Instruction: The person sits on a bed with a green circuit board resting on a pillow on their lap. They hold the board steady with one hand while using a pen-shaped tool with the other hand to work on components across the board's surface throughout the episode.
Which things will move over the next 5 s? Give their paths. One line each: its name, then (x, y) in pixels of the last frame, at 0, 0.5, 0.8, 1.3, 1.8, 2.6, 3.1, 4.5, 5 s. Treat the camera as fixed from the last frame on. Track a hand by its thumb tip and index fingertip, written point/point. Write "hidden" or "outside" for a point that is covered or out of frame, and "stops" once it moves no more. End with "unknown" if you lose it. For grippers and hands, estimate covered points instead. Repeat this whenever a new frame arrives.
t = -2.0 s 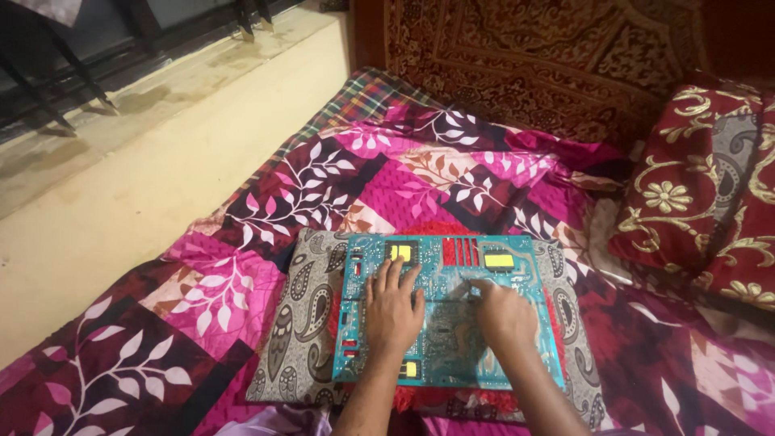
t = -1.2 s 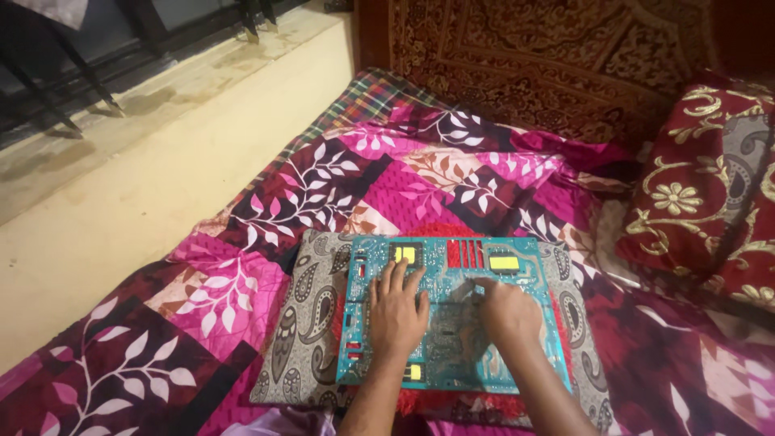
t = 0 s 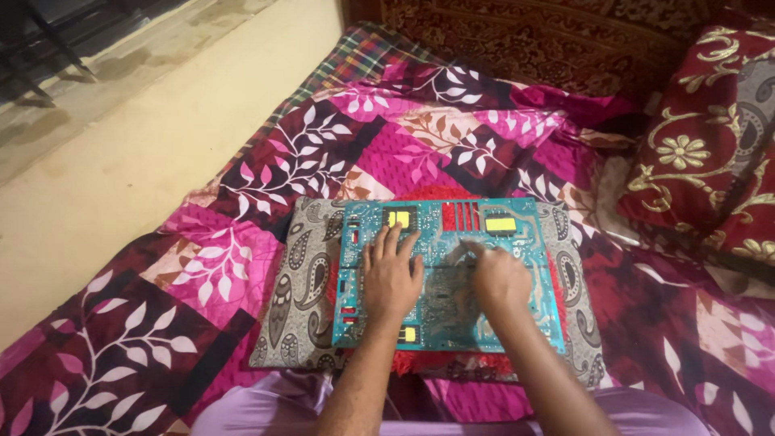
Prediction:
right hand: (480, 264)/(466, 245) (475, 275)/(468, 258) (480, 268)/(466, 251) (480, 265)/(467, 249) (482, 264)/(469, 248) (474, 272)/(470, 251) (472, 273)/(470, 255) (480, 272)/(476, 257) (479, 269)/(477, 253)

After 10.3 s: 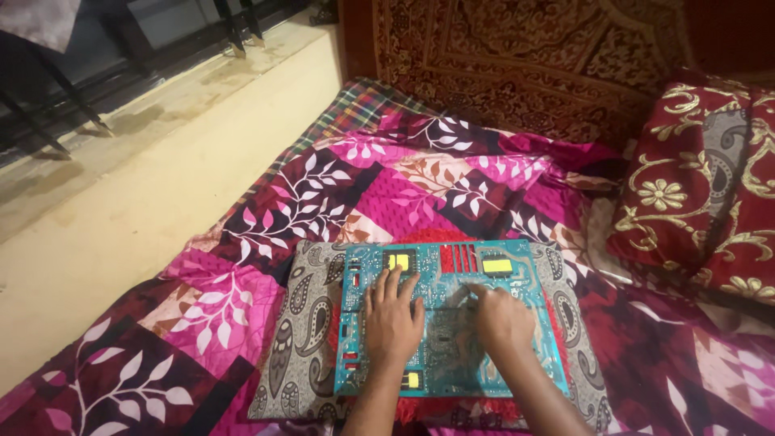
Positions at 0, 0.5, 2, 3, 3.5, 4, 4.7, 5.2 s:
thin dark pen-shaped tool: (472, 294) (502, 281) (509, 293) (506, 296) (507, 293) (504, 297) (510, 298) (497, 296)
right hand: (478, 306)/(470, 287) (488, 287)/(494, 261) (493, 289)/(491, 288) (488, 288)/(487, 289) (490, 288)/(490, 289) (488, 292)/(488, 291) (494, 291)/(494, 296) (483, 294)/(485, 292)

